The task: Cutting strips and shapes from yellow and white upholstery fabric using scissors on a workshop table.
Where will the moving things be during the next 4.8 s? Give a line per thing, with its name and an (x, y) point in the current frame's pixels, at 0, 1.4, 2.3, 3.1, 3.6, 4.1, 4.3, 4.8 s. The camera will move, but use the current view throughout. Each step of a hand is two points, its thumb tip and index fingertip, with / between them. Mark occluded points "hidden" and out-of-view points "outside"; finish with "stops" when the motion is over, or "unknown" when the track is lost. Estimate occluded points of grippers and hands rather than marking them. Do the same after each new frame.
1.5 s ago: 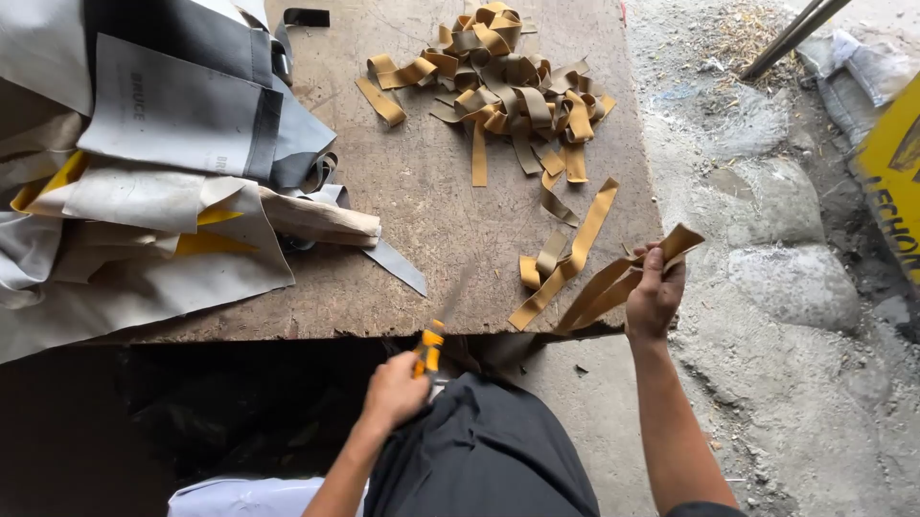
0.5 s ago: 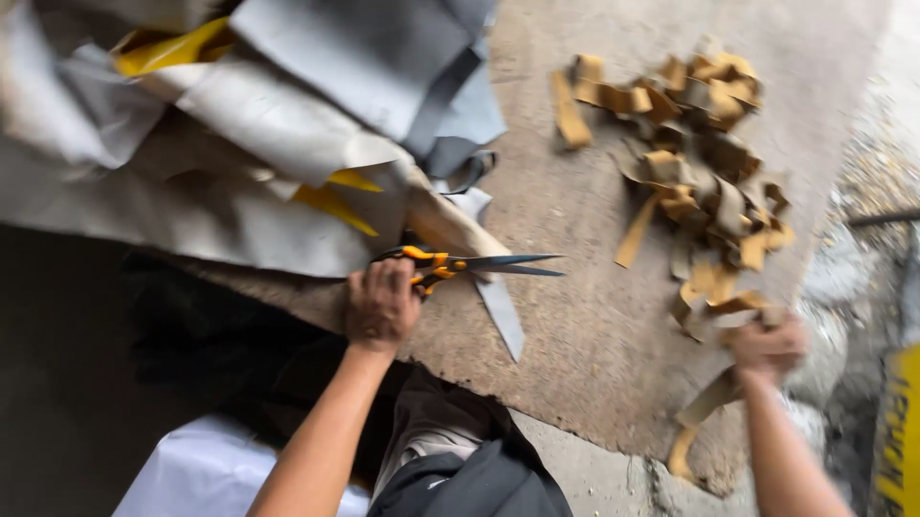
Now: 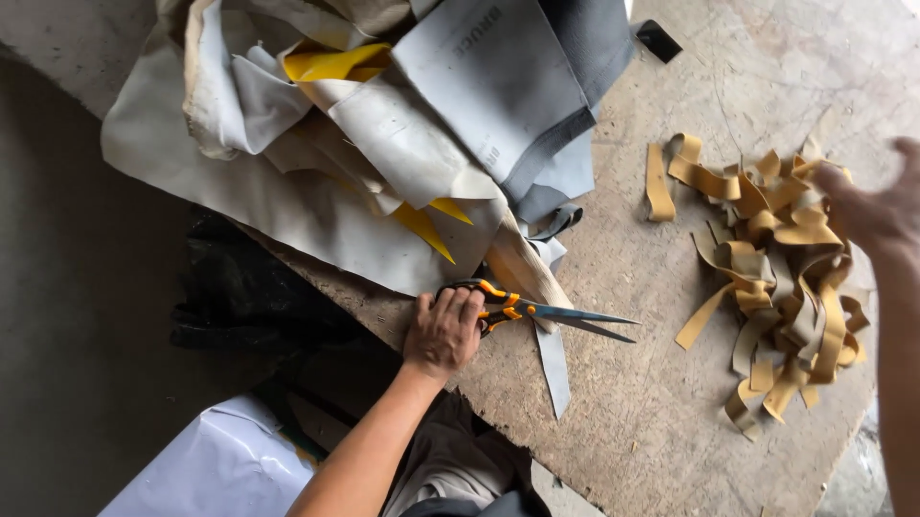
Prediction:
orange-handled scissors: (523, 307) (517, 306) (525, 314) (536, 299) (550, 311) (591, 374) (542, 326) (535, 335)
gray fabric piece with printed lettering: (489, 79) hidden (704, 141) stops
yellow vinyl piece with white backing: (395, 136) (395, 136) outside (642, 285) (711, 389) (716, 427) (722, 418) (680, 395)
long white and beige fabric band: (223, 93) (223, 93) (188, 256) (368, 356) stops
left hand: (476, 309)/(481, 293) (473, 312)/(480, 294) (471, 318)/(480, 295) (420, 356)/(417, 318) (486, 310)/(489, 273) (536, 377)/(512, 365) (502, 345)/(490, 316) outside

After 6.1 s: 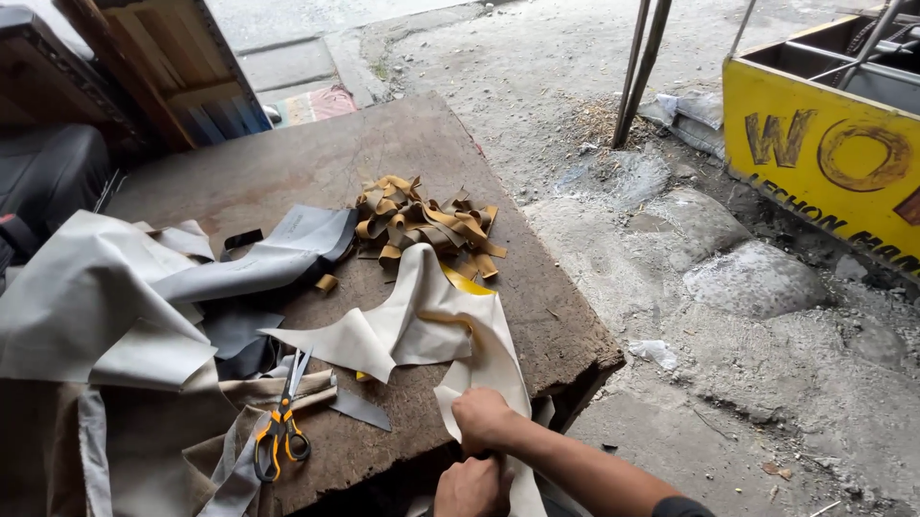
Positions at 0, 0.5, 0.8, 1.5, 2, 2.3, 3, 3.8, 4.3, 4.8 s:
yellow vinyl piece with white backing: (453, 323) (445, 329) (444, 328) (459, 371) (470, 346) (490, 358) (464, 372) (475, 363) (429, 283) (459, 364)
left hand: (510, 475)/(493, 472) (493, 439)/(482, 457) (497, 449)/(485, 467) (454, 505)/outside outside outside (475, 502)/outside (502, 511)/outside (355, 383)/(363, 381) outside
right hand: (469, 444)/(467, 429) (474, 342)/(483, 357) (474, 347)/(478, 355) (502, 386)/(482, 387) (539, 322)/(517, 312) (586, 319)/(579, 303) (514, 327)/(507, 330) (531, 337)/(536, 343) (528, 165)/(463, 154) (478, 363)/(475, 349)

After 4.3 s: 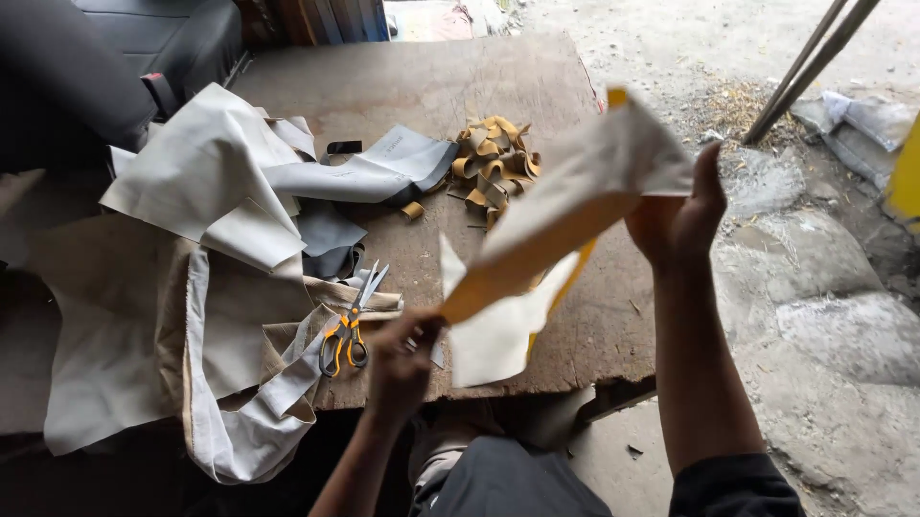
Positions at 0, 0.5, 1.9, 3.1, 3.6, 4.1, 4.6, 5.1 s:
yellow vinyl piece with white backing: (546, 244) (527, 329) (459, 228) (499, 386) (515, 404) (517, 401) (485, 259) (510, 210)
left hand: (441, 320)/(449, 320) (398, 449)/(378, 444) (446, 364)/(474, 316) (522, 418)/(509, 430) (513, 427)/(501, 447) (525, 445)/(511, 462) (410, 260)/(418, 251) (433, 259)/(433, 259)
right hand: (715, 140)/(627, 109) (547, 334)/(547, 319) (520, 257)/(484, 266) (526, 366)/(545, 336) (502, 321)/(506, 329) (521, 324)/(519, 337) (571, 155)/(566, 142) (582, 270)/(587, 249)

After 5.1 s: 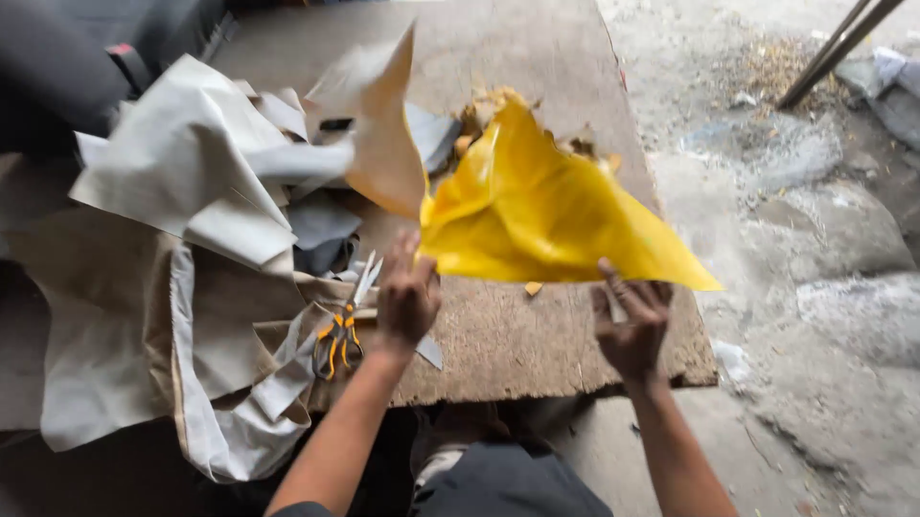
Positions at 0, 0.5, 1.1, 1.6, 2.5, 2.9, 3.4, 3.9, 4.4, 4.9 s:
orange-handled scissors: (348, 313) (348, 313) (349, 324) (437, 436) (462, 391) (466, 378) (467, 371) (469, 359) (392, 304) (442, 428)
yellow vinyl piece with white backing: (517, 208) (574, 313) (579, 321) (583, 325) (582, 328) (584, 327) (583, 336) (582, 340) (574, 336) (523, 305)
folded white and yellow vinyl offcut: hidden hidden hidden hidden hidden hidden hidden (451, 264) (402, 250) (407, 254)
left hand: (430, 265)/(431, 266) (356, 375)/(338, 364) (345, 367)/(325, 366) (446, 466)/(427, 476) (470, 431)/(457, 448) (474, 423)/(456, 434) (479, 409)/(461, 423) (476, 399)/(462, 407) (411, 308)/(406, 311) (455, 478)/(454, 464)
right hand: (595, 284)/(603, 263) (575, 392)/(598, 377) (465, 354)/(481, 325) (474, 353)/(478, 349) (475, 356)/(478, 354) (478, 365)/(480, 362) (479, 384)/(479, 381) (488, 397)/(489, 393) (526, 356)/(547, 336) (501, 356)/(498, 300)

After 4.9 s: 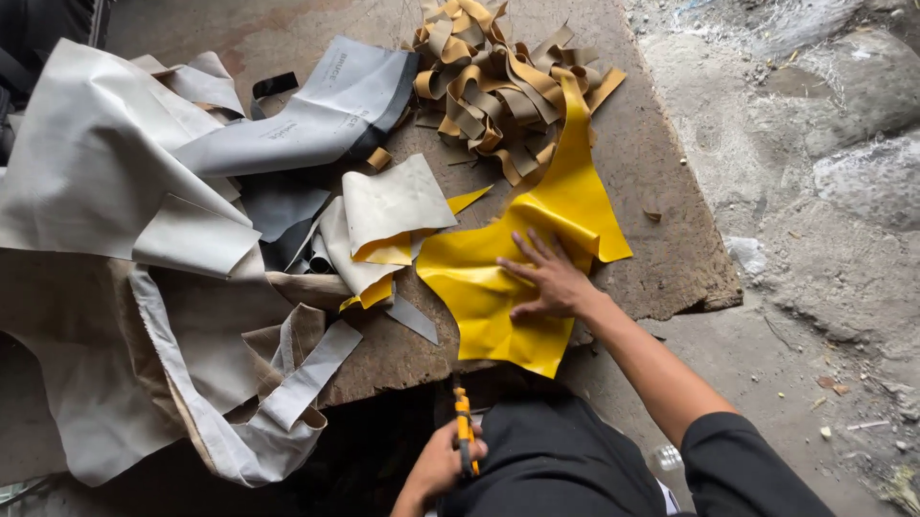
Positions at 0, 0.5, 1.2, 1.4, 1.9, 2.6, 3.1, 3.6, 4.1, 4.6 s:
orange-handled scissors: (461, 405) (484, 437) (526, 432) (538, 417) (546, 411) (554, 404) (567, 398) (567, 397) (575, 389) (581, 380)
yellow vinyl piece with white backing: (525, 258) (534, 262) (547, 272) (550, 276) (551, 279) (554, 292) (560, 296) (558, 303) (556, 316) (552, 317)
left hand: (483, 448)/(481, 432) (475, 478)/(477, 489) (523, 494)/(509, 505) (536, 481)/(528, 485) (546, 473)/(544, 473) (559, 455)/(557, 456) (577, 456)/(572, 459) (577, 457)/(569, 454) (590, 449)/(569, 449) (594, 436)/(580, 435)
right hand: (510, 318)/(497, 258) (541, 369)/(570, 333) (556, 375)/(572, 318) (561, 376)/(583, 309) (570, 383)/(599, 306) (577, 369)/(597, 302) (581, 394)/(607, 321) (601, 348)/(629, 286) (602, 380)/(624, 306) (605, 357)/(635, 292)

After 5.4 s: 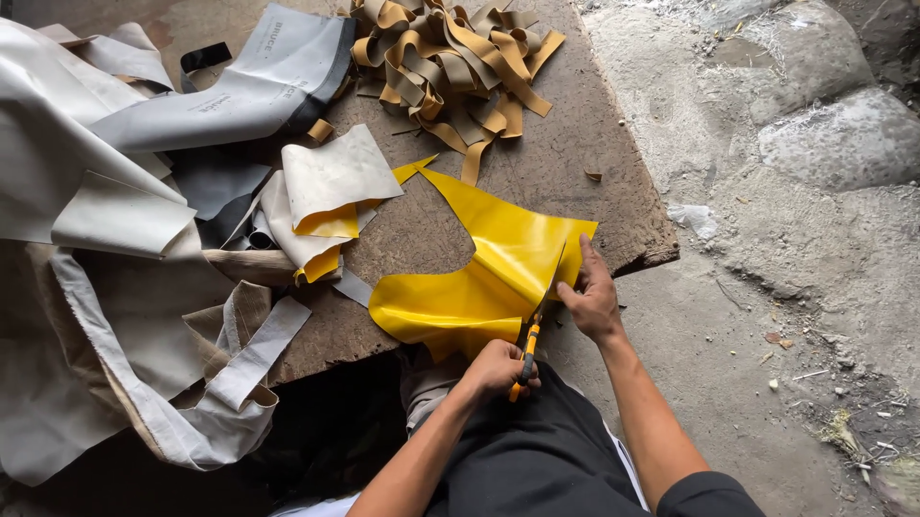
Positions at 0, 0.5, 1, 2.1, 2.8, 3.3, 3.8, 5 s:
orange-handled scissors: (535, 327) (541, 312) (543, 323) (489, 357) (496, 356) (518, 345) stops
yellow vinyl piece with white backing: (496, 273) (488, 279) (484, 283) (482, 283) (394, 40) (500, 192) (501, 208) (495, 254)
yellow vinyl strip: hidden hidden (588, 280) (512, 121) stops
left hand: (544, 379)/(534, 382) (552, 360)/(544, 360) (553, 376)/(541, 377) (503, 408)/(500, 402) (511, 419)/(515, 389) (531, 387)/(533, 393) (537, 394)/(531, 404) (531, 389)/(533, 393)
right hand: (564, 289)/(586, 237) (559, 311)/(581, 249) (582, 308)/(610, 248) (561, 259)/(560, 257) (507, 60)/(502, 57) (526, 283)/(538, 247) (531, 316)/(545, 253) (524, 337)/(543, 263)

